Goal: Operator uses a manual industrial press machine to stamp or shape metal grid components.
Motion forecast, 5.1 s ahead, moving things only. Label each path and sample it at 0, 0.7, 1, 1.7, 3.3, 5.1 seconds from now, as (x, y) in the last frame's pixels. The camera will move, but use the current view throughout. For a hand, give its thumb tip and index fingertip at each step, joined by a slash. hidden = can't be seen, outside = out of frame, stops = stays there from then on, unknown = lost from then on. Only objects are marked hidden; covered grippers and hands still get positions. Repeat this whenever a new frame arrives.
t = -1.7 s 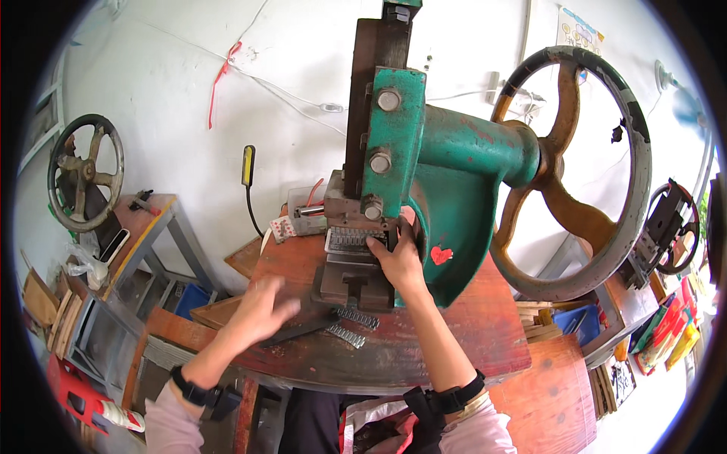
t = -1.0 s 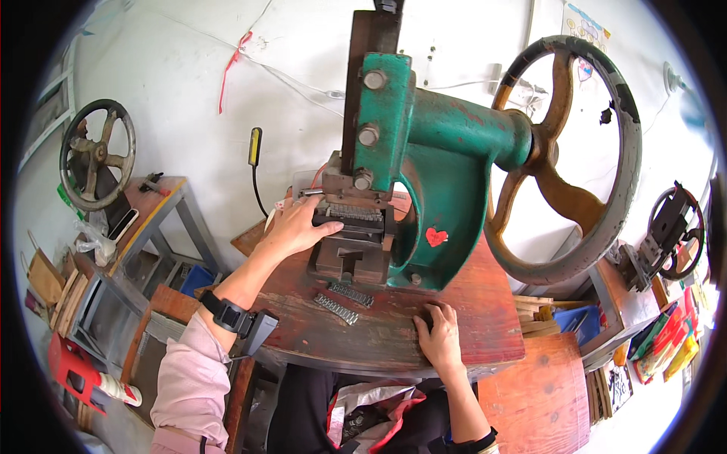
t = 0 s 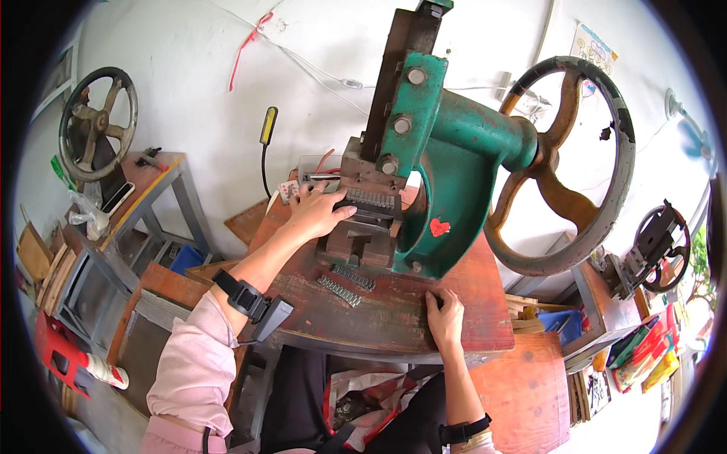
large spoked press handwheel: (559, 165) (559, 165) (562, 168) (564, 169) (566, 171) (547, 174)
flat dark metal bar: (350, 211) (353, 212) (349, 211) (349, 211) (307, 288) (307, 288)
left hand: (353, 211)/(343, 193) (351, 210)/(325, 186) (355, 211)/(346, 202) (354, 209)/(345, 198) (379, 213)/(378, 196) (211, 343)/(195, 333)
right hand: (432, 295)/(434, 294) (610, 136)/(633, 125) (611, 119)/(618, 152) (615, 180)/(617, 200) (603, 106)/(616, 125) (429, 303)/(443, 289)

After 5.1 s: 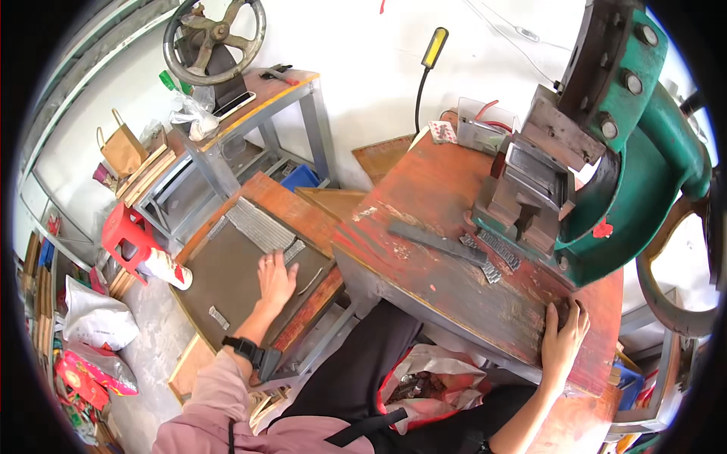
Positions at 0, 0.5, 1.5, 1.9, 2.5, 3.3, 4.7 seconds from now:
flat dark metal bar: (437, 242) (437, 242) (437, 242) (437, 242) (437, 242) (437, 242) (516, 172)
bunch of metal grid strips: (276, 239) (280, 238) (302, 265) (300, 261) (526, 311) (532, 179) (544, 166)
left hand: (299, 269)/(285, 254) (287, 258)/(280, 240) (300, 278)/(292, 264) (299, 270)/(297, 259) (489, 308)/(515, 290) (512, 195)/(492, 113) (512, 176)/(497, 146)

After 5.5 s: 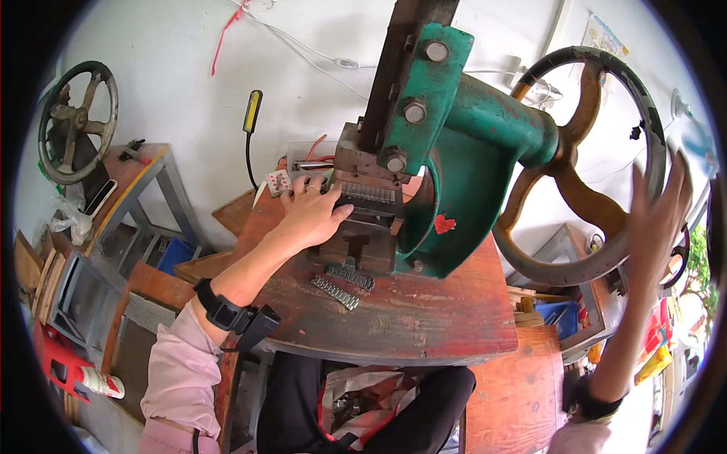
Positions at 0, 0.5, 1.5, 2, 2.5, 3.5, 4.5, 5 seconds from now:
flat dark metal bar: (352, 205) (344, 203) (345, 202) (290, 291) stops
bunch of metal grid strips: (368, 193) (368, 193) (368, 193) (368, 193) (367, 196) (325, 390) hidden hidden
bunch of metal grid strips: hidden hidden hidden hidden hidden (165, 331) (165, 331) (162, 316)
left hand: (350, 209)/(338, 188) (352, 205)/(340, 188) (349, 202)/(320, 176) (296, 279)/(282, 256) (349, 203)/(338, 182) (325, 393)/(301, 389) (257, 380)/(246, 374) (178, 334)/(162, 320)
right hand: (646, 163)/(673, 143) (622, 213)/(618, 223) (628, 191)/(628, 208) (625, 93)/(647, 89) (624, 95)/(642, 101) (316, 390)/(317, 378) (350, 426)/(360, 414) (351, 425)/(357, 411)

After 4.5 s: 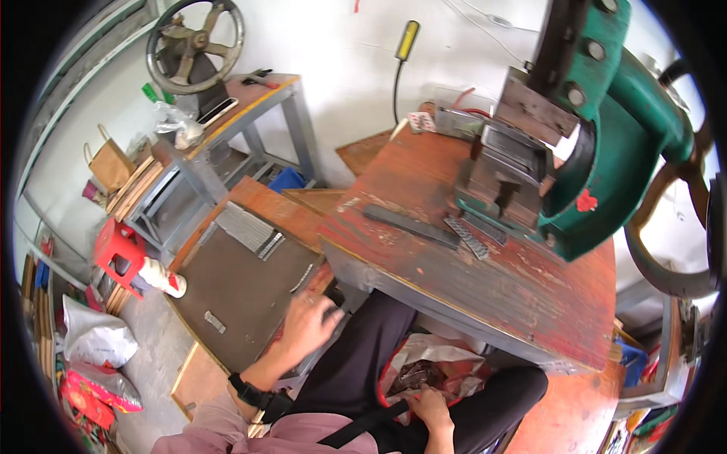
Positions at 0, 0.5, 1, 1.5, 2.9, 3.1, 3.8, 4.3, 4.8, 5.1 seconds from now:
flat dark metal bar: (411, 226) (411, 226) (411, 226) (411, 226) (411, 226) (411, 226) (406, 231) (494, 151) stops
bunch of metal grid strips: (257, 236) (257, 228) (269, 236) (292, 267) (497, 258) (515, 152) (525, 141) stops
left hand: (338, 316)/(328, 306) (268, 251)/(255, 234) (274, 253)/(263, 241) (293, 284)/(283, 267) (456, 267)/(476, 219) (487, 169)/(470, 96) (387, 236)/(397, 208) (489, 151)/(473, 124) (492, 153)/(480, 130) (492, 154)/(482, 132)
right hand: (405, 396)/(421, 387) (406, 395)/(419, 383) (402, 396)/(415, 388) (399, 393)/(411, 384) (486, 283)/(514, 242) (512, 192)/(556, 163) (523, 229)/(556, 210) (531, 283)/(540, 277) (535, 286)/(542, 278) (702, 263)/(710, 248)

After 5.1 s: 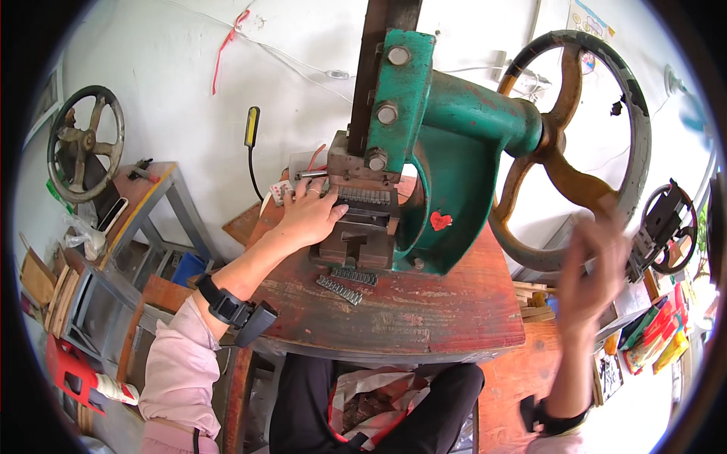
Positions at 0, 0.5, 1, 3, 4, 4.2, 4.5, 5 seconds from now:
large spoked press handwheel: (566, 150) (578, 152) (582, 153) hidden (436, 212) stops
flat dark metal bar: (348, 209) (352, 209) (344, 207) (315, 304) stops
bunch of metal grid strips: (363, 195) (363, 195) (363, 195) (379, 199) (338, 410) hidden hidden hidden
left hand: (344, 210)/(333, 190) (345, 212)/(334, 192) (346, 206)/(309, 197) (372, 210)/(370, 196) (333, 393)/(342, 396) (224, 387)/(210, 384) (145, 397)/(125, 414) (123, 381)/(123, 381)
right hand: (575, 234)/(580, 220) (590, 61)/(604, 76) (601, 199)/(616, 207) unknown

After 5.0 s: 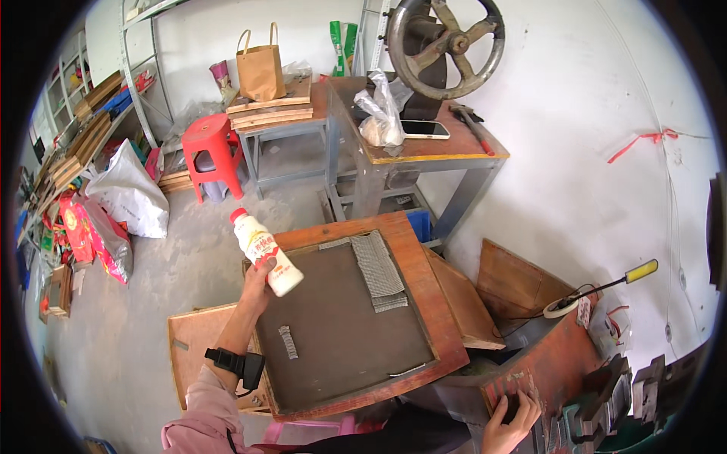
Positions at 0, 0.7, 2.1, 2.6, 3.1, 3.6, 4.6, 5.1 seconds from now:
white drink bottle with red cap: (266, 252) (406, 271) (468, 312) (476, 330) (470, 298) (473, 130) (489, 140) (489, 140)
left hand: (275, 259)/(272, 253) (392, 315)/(409, 280) (451, 358)/(461, 314) (455, 378)/(466, 321) (458, 345)/(467, 287) (479, 157)/(466, 132) (450, 202)/(447, 178) (457, 292)/(460, 269)
right hand: (509, 397)/(521, 394) (511, 397)/(521, 396) (503, 396)/(512, 393) (503, 396)/(511, 394) (501, 401)/(509, 398) (501, 402)/(510, 398) (472, 397)/(497, 385) (473, 388)/(495, 375)

